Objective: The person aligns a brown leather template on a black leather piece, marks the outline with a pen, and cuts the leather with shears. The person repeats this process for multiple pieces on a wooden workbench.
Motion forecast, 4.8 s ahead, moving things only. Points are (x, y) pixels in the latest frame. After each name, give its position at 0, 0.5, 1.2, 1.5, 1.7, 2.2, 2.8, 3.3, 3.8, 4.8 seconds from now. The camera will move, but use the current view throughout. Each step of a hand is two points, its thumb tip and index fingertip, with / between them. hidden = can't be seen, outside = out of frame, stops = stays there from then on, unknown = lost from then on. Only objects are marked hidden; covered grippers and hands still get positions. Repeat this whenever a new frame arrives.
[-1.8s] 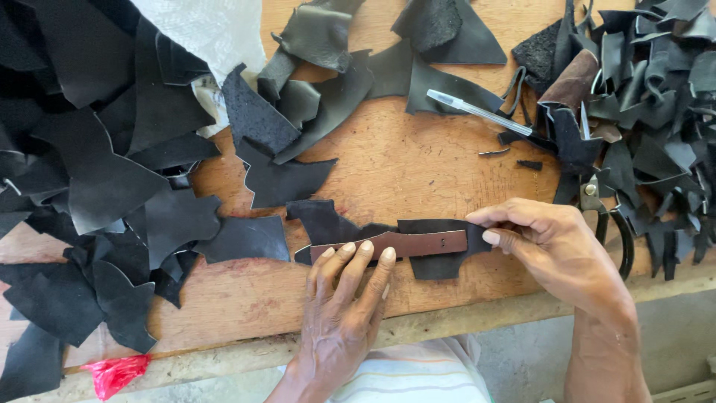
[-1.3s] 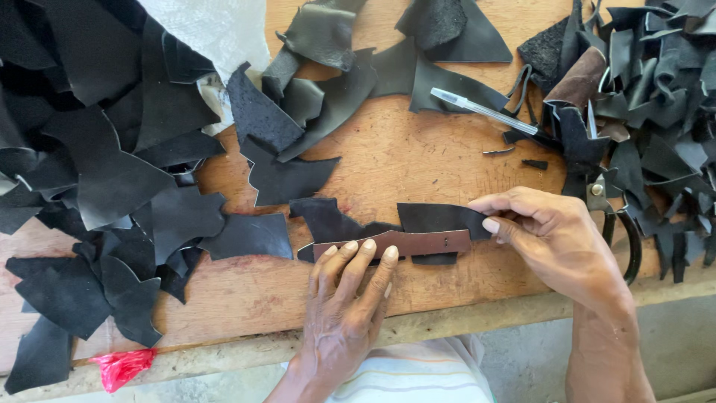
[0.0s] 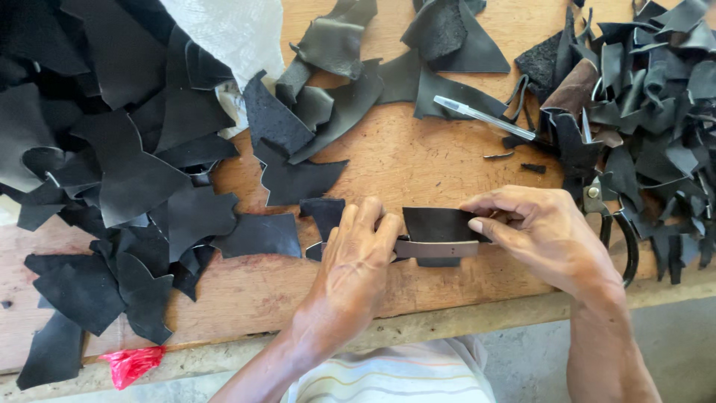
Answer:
black leather piece: (439, 231) (441, 239) (439, 259) (433, 262) (433, 261) (437, 262) (431, 264) stops
left hand: (376, 255)/(396, 231) (375, 256)/(401, 228) (388, 274)/(390, 245) (397, 271)/(393, 243) (396, 273)/(391, 245) (399, 299)/(392, 251) (398, 302)/(396, 255) (416, 306)/(401, 257) (425, 306)/(407, 257) (392, 316)/(391, 292)
right hand: (471, 225)/(466, 207) (479, 235)/(466, 216) (451, 292)/(446, 211) (444, 293)/(433, 221) (444, 294)/(429, 219) (460, 306)/(466, 213) (438, 261)/(438, 230) (434, 261)/(423, 237) (439, 257)/(434, 230) (435, 258)/(429, 231)

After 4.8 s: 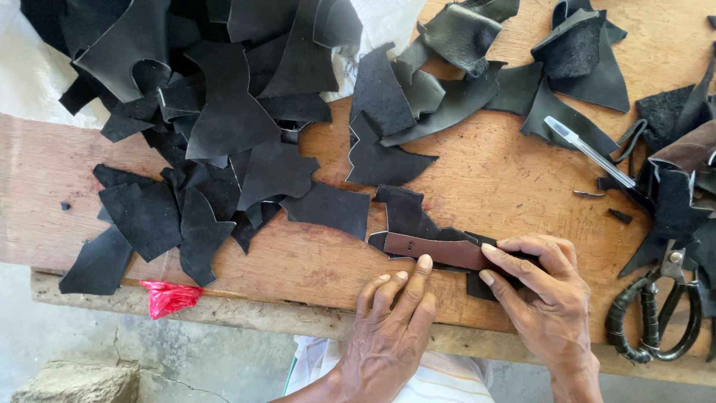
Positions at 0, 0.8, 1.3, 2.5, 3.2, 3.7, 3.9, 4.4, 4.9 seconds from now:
black leather piece: (478, 282) (475, 282) (489, 281) (484, 285) (488, 285) (493, 283) (497, 284) (509, 285) (529, 289)
left hand: (422, 321)/(428, 298) (419, 318)/(434, 272) (438, 304)/(455, 260) (427, 305)/(445, 266) (409, 306)/(457, 262) (404, 306)/(455, 260) (431, 305)/(470, 263) (447, 308)/(473, 266) (458, 322)/(476, 270)
right hand: (483, 277)/(488, 249) (481, 276)/(485, 247) (494, 311)/(528, 240) (480, 318)/(506, 253) (584, 288)/(602, 251) (519, 279)/(541, 245) (518, 280)/(540, 246) (483, 309)/(512, 251) (564, 224)/(563, 222)

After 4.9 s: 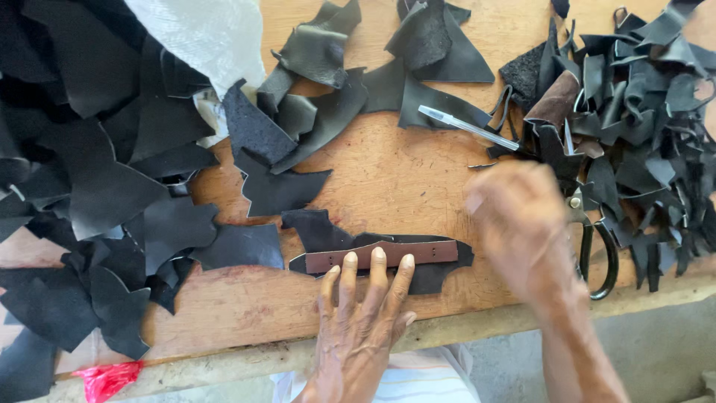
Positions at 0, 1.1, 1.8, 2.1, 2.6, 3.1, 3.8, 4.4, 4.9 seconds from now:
brown leather template strip: (383, 253) (385, 250) (387, 250) (386, 251) (389, 251) (352, 249) (373, 241) (375, 239) (367, 238)
clear ballpoint pen: (470, 128) (503, 248) (504, 250) (501, 267) (507, 270) (389, 249) (382, 244) (377, 260) (359, 242)
left hand: (412, 315)/(410, 261) (439, 321)/(433, 257) (435, 317)/(433, 256) (432, 321)/(434, 259) (431, 321)/(436, 260) (433, 328)/(436, 287) (446, 338)/(461, 295) (451, 331)/(458, 292) (453, 323)/(457, 275)
right hand: (474, 197)/(469, 196) (457, 253)/(461, 238) (460, 251)/(463, 238) (457, 264)/(462, 249) (458, 266)/(459, 254) (364, 260)/(363, 248) (373, 250)/(362, 243) (369, 259)/(366, 255) (353, 255)/(339, 245)

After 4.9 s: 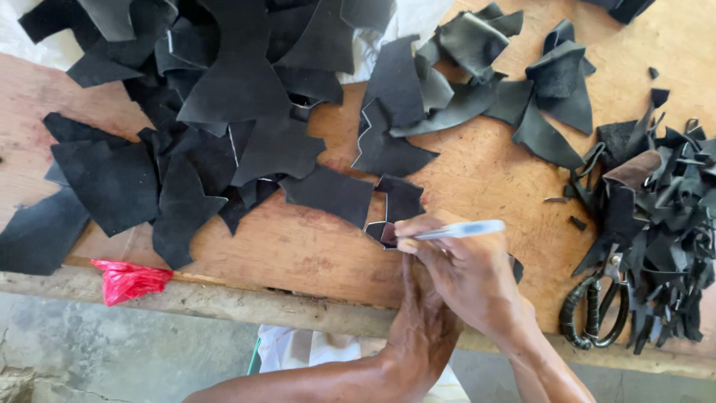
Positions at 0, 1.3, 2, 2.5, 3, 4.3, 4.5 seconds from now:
brown leather template strip: (389, 234) (396, 236) (425, 245) (440, 248) (426, 243) (389, 234) (381, 233)
clear ballpoint pen: (450, 232) (458, 217) (497, 237) (515, 235) (493, 243) (444, 221) (428, 217)
left hand: (448, 337)/(464, 295) (447, 341)/(464, 304) (448, 313)/(476, 269) (441, 320)/(482, 272) (441, 320)/(476, 271) (436, 338)/(469, 292) (437, 333)/(473, 288)
right hand: (417, 243)/(407, 229) (408, 227)/(406, 214) (457, 242)/(449, 228) (476, 245)/(468, 233) (465, 246)/(457, 232) (427, 227)/(409, 219) (405, 227)/(398, 216)

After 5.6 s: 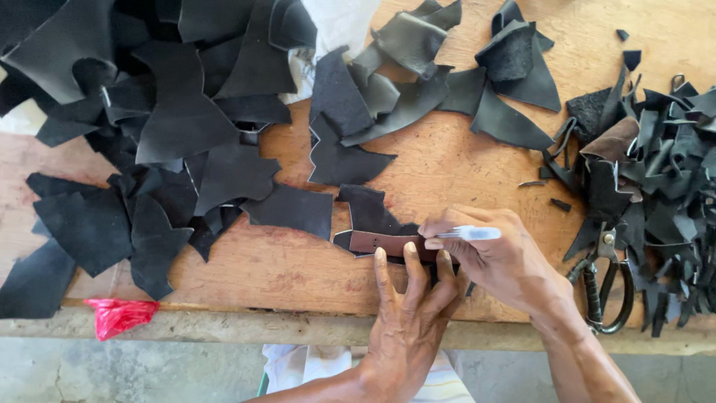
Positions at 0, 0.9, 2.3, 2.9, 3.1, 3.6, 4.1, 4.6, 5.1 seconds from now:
clear ballpoint pen: (461, 234) (486, 231) (505, 250) (547, 254) (542, 254) (475, 246) (543, 255) (490, 247) (482, 232)
left hand: (434, 323)/(465, 267) (429, 316)/(461, 266) (427, 311)/(465, 259) (421, 318)/(464, 263) (420, 318)/(464, 264) (419, 320)/(455, 266) (416, 317)/(462, 264) (426, 317)/(462, 262) (431, 315)/(463, 258)
right hand: (443, 238)/(433, 227) (459, 238)/(446, 230) (474, 253)/(468, 241) (505, 259)/(502, 247) (500, 259)/(500, 250) (443, 249)/(442, 237) (501, 259)/(498, 247) (461, 249)/(453, 237) (449, 246)/(444, 233)

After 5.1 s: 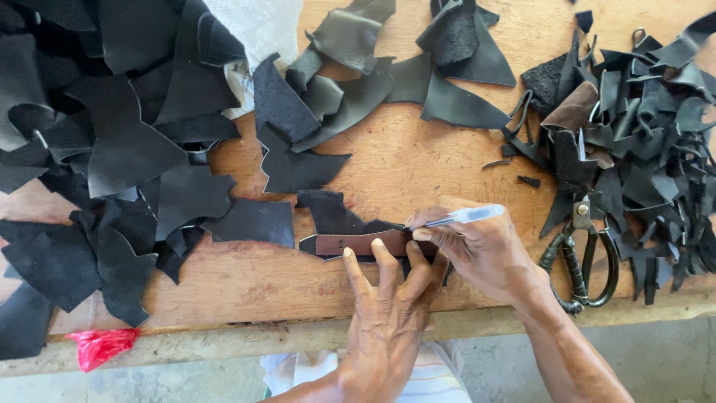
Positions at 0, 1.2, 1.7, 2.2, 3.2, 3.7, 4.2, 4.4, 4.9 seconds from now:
brown leather template strip: (393, 242) (431, 245) (448, 244) (446, 240) (447, 243) (451, 239) (452, 236) (453, 235) hidden
clear ballpoint pen: (456, 218) (529, 250) (539, 264) (495, 285) (556, 278) (485, 285) (493, 277) (491, 278) (468, 283)
left hand: (420, 307)/(443, 246) (399, 270)/(434, 244) (398, 262)/(458, 244) (397, 256)/(431, 251) (399, 253)/(446, 245) (406, 257)/(441, 250) (405, 250)/(440, 254) (410, 248)/(428, 255) (419, 250)/(426, 254)
right hand: (425, 237)/(419, 224) (474, 254)/(480, 244) (480, 266)/(480, 253) (446, 272)/(439, 265) (492, 274)/(493, 260) (447, 275)/(438, 263) (438, 271)/(438, 261) (437, 268)/(433, 257) (435, 271)/(411, 256)

